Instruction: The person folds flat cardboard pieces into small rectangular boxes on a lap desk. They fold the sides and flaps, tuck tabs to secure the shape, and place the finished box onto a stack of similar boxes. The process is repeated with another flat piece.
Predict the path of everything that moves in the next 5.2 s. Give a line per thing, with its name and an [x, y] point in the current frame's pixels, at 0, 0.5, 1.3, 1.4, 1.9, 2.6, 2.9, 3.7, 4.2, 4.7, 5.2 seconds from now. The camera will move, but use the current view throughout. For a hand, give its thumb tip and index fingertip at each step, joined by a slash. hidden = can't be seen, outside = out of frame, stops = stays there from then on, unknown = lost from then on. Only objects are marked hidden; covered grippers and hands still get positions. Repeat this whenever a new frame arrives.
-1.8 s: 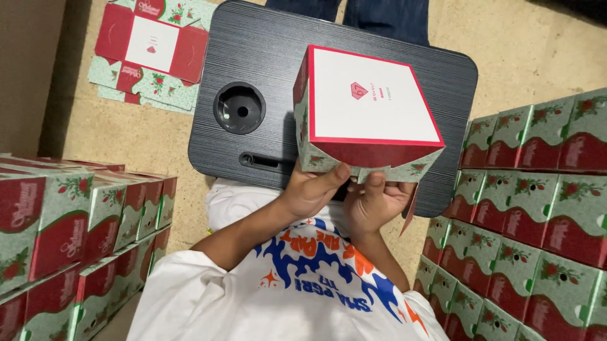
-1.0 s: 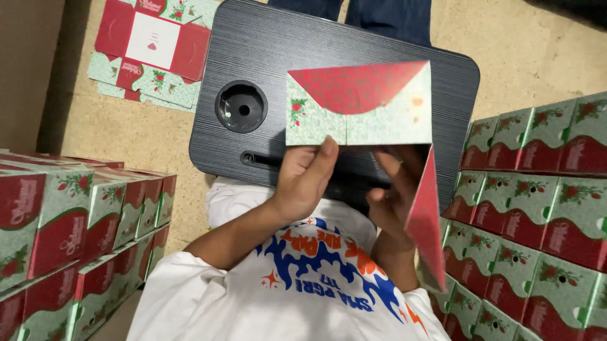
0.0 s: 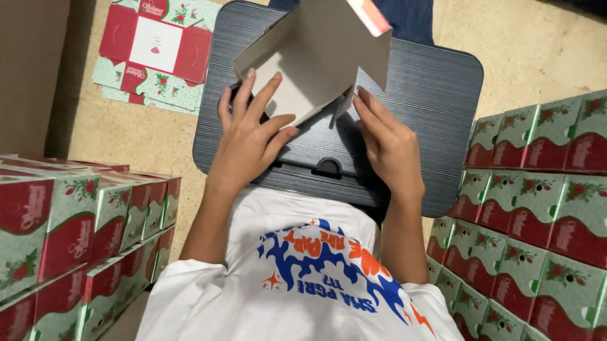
red and green floral cardboard box: [313, 64] [358, 92] [366, 97] [365, 94] [362, 101] [361, 97] [356, 95] [369, 95] [367, 85] stops
left hand: [296, 131]/[294, 123] [317, 125]/[304, 134] [338, 139]/[323, 142] [340, 141]/[324, 142] [334, 117]/[320, 73] [341, 128]/[325, 94] [338, 125]/[317, 92] [325, 91]/[323, 62] [320, 91]/[335, 67] [320, 90]/[335, 67] [313, 90]/[331, 69]
right hand: [366, 123]/[356, 99] [383, 128]/[400, 105] [374, 139]/[368, 128] [365, 144]/[363, 129] [387, 132]/[385, 125] [392, 125]/[388, 120] [388, 129]/[386, 126] [430, 101]/[440, 68] [419, 98]/[422, 71] [418, 100]/[419, 70] [413, 104]/[421, 74]

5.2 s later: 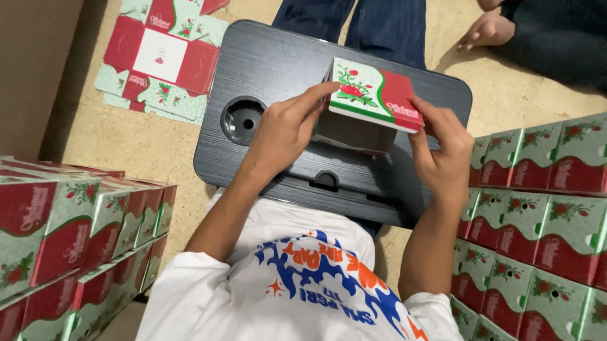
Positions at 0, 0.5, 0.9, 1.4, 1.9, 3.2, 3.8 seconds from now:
red and green floral cardboard box: [367, 104] [366, 103] [364, 103] [363, 102] [360, 100] stops
left hand: [316, 107]/[335, 89] [313, 105]/[338, 88] [312, 105]/[339, 88] [312, 104]/[339, 87] [316, 105]/[333, 84] [312, 114]/[328, 97] [320, 130]/[331, 115]
right hand: [410, 124]/[417, 97] [406, 126]/[413, 102] [405, 127]/[410, 104] [402, 130]/[408, 104] [405, 128]/[406, 105] [396, 132]/[402, 104] [378, 145]/[376, 129]

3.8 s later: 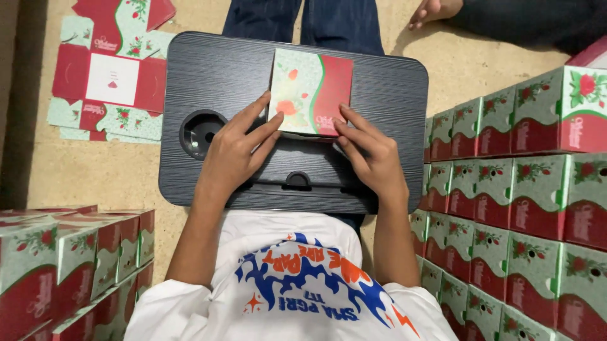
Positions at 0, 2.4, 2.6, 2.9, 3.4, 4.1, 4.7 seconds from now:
red and green floral cardboard box: [309, 95] hidden [576, 116] [602, 104] [593, 106] stops
right hand: [338, 138]/[332, 123] [348, 172]/[351, 159] [352, 174]/[355, 157] [351, 176]/[353, 162] [349, 176]/[348, 156] [343, 174]/[345, 156] [342, 174]/[346, 154]

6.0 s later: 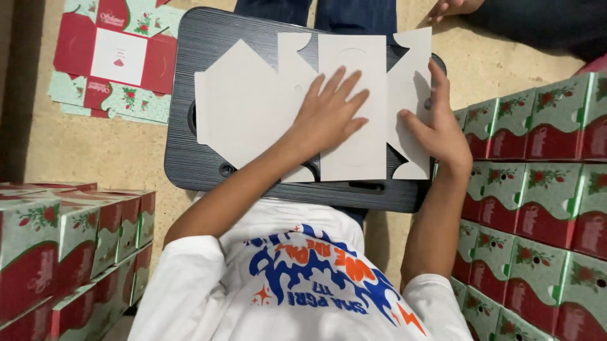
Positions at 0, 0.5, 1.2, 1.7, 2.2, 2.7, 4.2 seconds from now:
flat floral cardboard box blank: [318, 106] [290, 101] [286, 100] [283, 100] [283, 95] [283, 99] [303, 96]
left hand: [367, 124]/[369, 95] [343, 87]/[346, 65] [356, 96]/[359, 69] [356, 96]/[358, 69] [354, 95]/[357, 67] [356, 95]/[358, 67] [168, 89]/[157, 69]
right hand: [406, 112]/[430, 64] [374, 116]/[368, 97] [381, 78]/[386, 78] [381, 102]/[396, 99] [373, 99]/[387, 98] [356, 160]/[370, 142] [347, 170]/[356, 139]

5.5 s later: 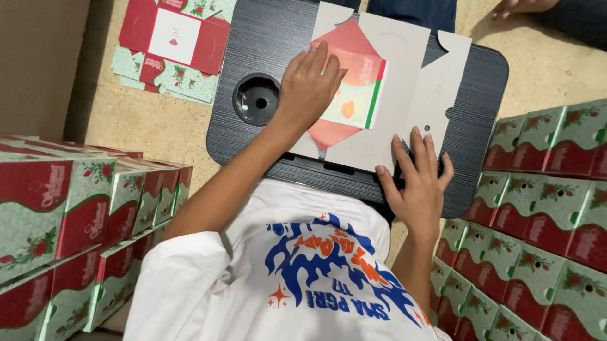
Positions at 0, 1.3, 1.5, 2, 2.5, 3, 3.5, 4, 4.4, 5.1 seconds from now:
flat floral cardboard box blank: [375, 90] [378, 97] [394, 97] [394, 101] [399, 104] [401, 105] [400, 105] [400, 102] [401, 88] [402, 89]
left hand: [346, 69]/[333, 57] [282, 36]/[309, 16] [356, 54]/[362, 33] [367, 64]/[357, 36] [384, 84]/[360, 44] [388, 87]/[358, 47] [358, 115]/[347, 82] [361, 111]/[345, 78] [344, 100]/[347, 87] [354, 115]/[349, 81]
right hand: [381, 169]/[394, 139] [381, 168]/[398, 136] [382, 169]/[397, 140] [386, 167]/[420, 133] [406, 163]/[463, 145] [419, 168]/[426, 138] [426, 172]/[431, 138] [424, 162]/[430, 137] [354, 163]/[357, 141] [351, 150]/[357, 125]

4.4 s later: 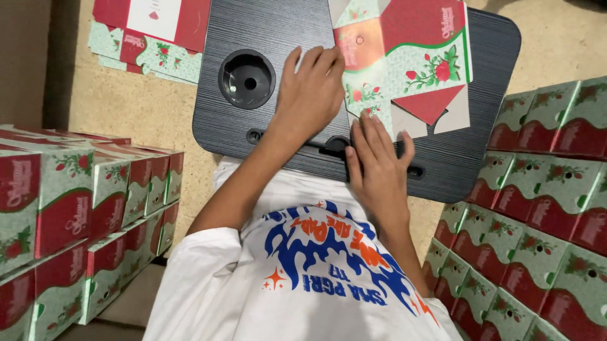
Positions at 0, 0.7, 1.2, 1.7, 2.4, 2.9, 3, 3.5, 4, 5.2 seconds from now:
flat floral cardboard box blank: [400, 62] [402, 64] [400, 61] [391, 68] [363, 91] [377, 97] [395, 99] [415, 114] [402, 111] [387, 66]
left hand: [337, 77]/[341, 62] [349, 94]/[343, 55] [344, 92]/[350, 61] [375, 97]/[370, 103] [446, 116]/[427, 125] [441, 122]/[433, 120] [436, 117]/[447, 110] [412, 124]/[424, 114] [387, 128]/[398, 118] [342, 82]/[308, 45]
right hand: [349, 147]/[352, 122] [345, 132]/[352, 105] [351, 130]/[369, 102] [418, 144]/[425, 120] [474, 132]/[484, 132] [482, 119]/[458, 131] [504, 119]/[479, 132] [478, 136]/[443, 125] [465, 142]/[435, 141] [402, 131]/[419, 98]

